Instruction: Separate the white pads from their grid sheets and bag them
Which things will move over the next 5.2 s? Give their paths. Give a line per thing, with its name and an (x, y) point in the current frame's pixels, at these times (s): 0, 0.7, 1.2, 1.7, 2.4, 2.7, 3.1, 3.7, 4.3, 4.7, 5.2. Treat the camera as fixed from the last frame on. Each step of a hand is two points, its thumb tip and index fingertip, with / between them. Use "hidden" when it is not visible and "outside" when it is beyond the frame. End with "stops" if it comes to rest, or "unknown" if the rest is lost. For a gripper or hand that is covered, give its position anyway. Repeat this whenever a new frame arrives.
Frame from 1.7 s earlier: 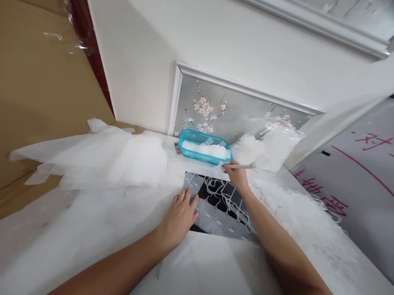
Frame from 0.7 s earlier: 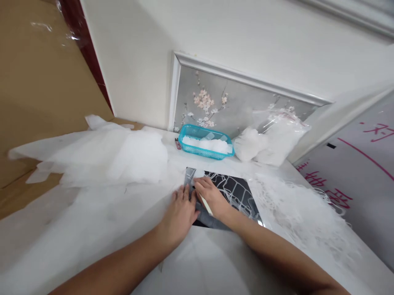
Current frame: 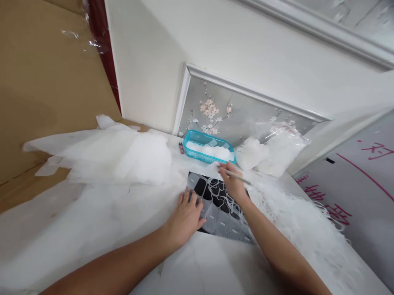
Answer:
white pen-shaped craft knife: (235, 176) (212, 192) (214, 187) (212, 190) (238, 138) (213, 142) (248, 168) (277, 198) (284, 220) (281, 231) (268, 252)
partly stripped white grid sheet: (224, 213) (224, 213) (224, 213) (224, 213) (224, 213) (224, 213) (222, 209) (217, 193) (209, 189) stops
small white pad: hidden (194, 181) (194, 182) (194, 182) (213, 145) (199, 143) hidden hidden hidden hidden hidden
left hand: (204, 219)/(201, 201) (206, 224)/(199, 202) (206, 225)/(199, 202) (206, 224)/(199, 202) (203, 212)/(200, 200) (202, 209)/(198, 199) (192, 187)/(193, 179) (203, 168)/(198, 166) (247, 241)/(248, 222) (247, 238)/(248, 220) (245, 236)/(250, 220)
right hand: (220, 170)/(221, 174) (199, 187)/(200, 191) (198, 190)/(203, 195) (198, 192)/(200, 196) (222, 140)/(227, 143) (204, 142)/(207, 144) (230, 168)/(231, 172) (260, 194)/(262, 198) (267, 214)/(269, 219) (261, 222)/(265, 227) (257, 227)/(251, 226)

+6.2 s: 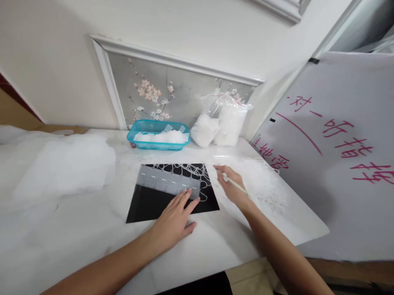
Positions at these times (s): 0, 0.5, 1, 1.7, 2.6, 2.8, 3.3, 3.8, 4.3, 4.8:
white pen-shaped craft knife: (235, 184) (221, 193) (220, 206) (221, 153) (202, 189) (203, 188) (199, 177) (211, 158) (194, 185) (193, 186)
small white pad: hidden (194, 187) (194, 187) (203, 158) hidden hidden hidden hidden hidden hidden
small white pad: hidden hidden hidden hidden (182, 184) (183, 184) (182, 181) (187, 162) hidden hidden
left hand: (194, 222)/(200, 201) (196, 225)/(199, 202) (195, 224)/(199, 202) (193, 227)/(199, 205) (184, 224)/(186, 202) (183, 224)/(186, 201) (182, 223)/(186, 201) (175, 214)/(175, 192) (173, 222)/(176, 200) (171, 226)/(176, 202)
right hand: (220, 174)/(217, 174) (205, 201)/(207, 203) (203, 205)/(203, 207) (210, 153)/(214, 158) (191, 197)/(196, 200) (191, 197)/(196, 199) (190, 179)/(190, 182) (195, 156)/(199, 161) (179, 193)/(182, 197) (179, 197)/(181, 200)

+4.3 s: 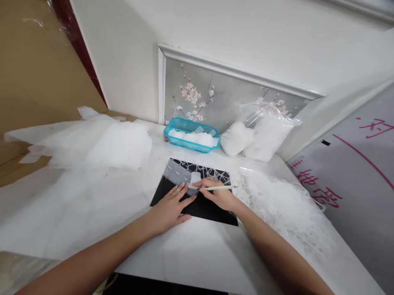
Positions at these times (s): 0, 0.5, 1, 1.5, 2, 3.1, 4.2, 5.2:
white pen-shaped craft knife: (217, 188) (216, 189) (214, 200) (222, 167) (241, 148) (213, 191) (212, 190) (198, 188)
small white pad: (195, 179) (195, 180) (194, 180) (199, 172) (216, 145) hidden hidden hidden
left hand: (189, 217)/(195, 197) (187, 219)/(195, 199) (186, 219)/(195, 198) (185, 218)/(195, 198) (186, 234)/(199, 208) (181, 213)/(188, 197) (179, 211)/(190, 198) (170, 209)/(177, 194)
right hand: (201, 191)/(203, 196) (200, 195)/(202, 198) (199, 198)/(200, 201) (206, 167)/(210, 171) (225, 142)/(228, 147) (196, 194)/(199, 198) (200, 180)/(197, 181) (182, 190)/(187, 194)

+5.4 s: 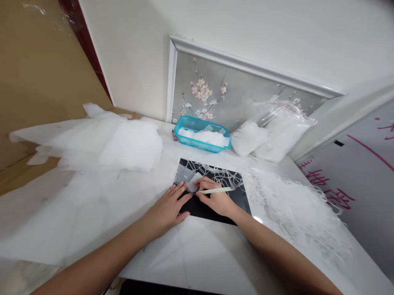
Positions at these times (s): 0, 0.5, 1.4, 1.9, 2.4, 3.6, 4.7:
white pen-shaped craft knife: (215, 190) (206, 222) (208, 187) (210, 186) (211, 215) (245, 165) (212, 128)
partly stripped white grid sheet: (197, 174) (197, 174) (197, 174) (197, 174) (197, 174) (209, 182) (200, 183)
small white pad: hidden hidden (188, 179) (188, 181) (190, 178) (206, 166) (200, 120)
left hand: (187, 211)/(192, 195) (185, 209)/(192, 194) (183, 215)/(189, 194) (183, 214)/(189, 195) (182, 214)/(190, 195) (200, 178)/(194, 170) (193, 179)/(187, 163)
right hand: (199, 193)/(204, 197) (196, 198)/(193, 198) (193, 185)/(190, 187) (194, 192)/(198, 197) (194, 199)/(193, 199) (221, 165)/(225, 169) (202, 126)/(203, 128)

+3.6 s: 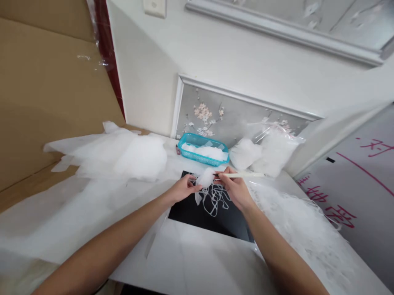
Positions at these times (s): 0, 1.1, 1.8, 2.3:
white pen-shaped craft knife: (240, 175) (212, 144) (233, 186) (229, 197)
small white pad: (207, 176) (202, 136) hidden hidden
left hand: (201, 188)/(196, 181) (195, 188)/(189, 174) (203, 189)/(199, 171) (202, 189)/(200, 172)
right hand: (220, 174)/(224, 179) (203, 142)/(205, 143) (212, 187)/(215, 192) (209, 190)/(211, 196)

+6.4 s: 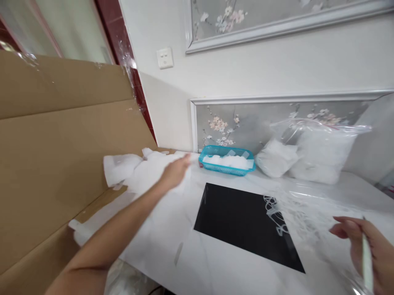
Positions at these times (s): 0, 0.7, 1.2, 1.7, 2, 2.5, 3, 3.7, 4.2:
white pen-shaped craft knife: (367, 262) (205, 193) (258, 202) (289, 205) (302, 206) (308, 201) (292, 226) (281, 225) (275, 223)
full white grid sheet of pads: hidden (181, 207) (217, 194) (239, 208) (239, 207) (236, 207) (238, 203) stops
left hand: (189, 163)/(191, 157) (164, 175)/(164, 166) unknown
right hand: (341, 222)/(336, 221) (205, 187)/(206, 185) (235, 177)/(251, 182) (283, 194)/(290, 199) (293, 195)/(303, 203) (301, 187)/(309, 197) (279, 212)/(285, 211) (262, 206)/(261, 199) (259, 205)/(259, 198)

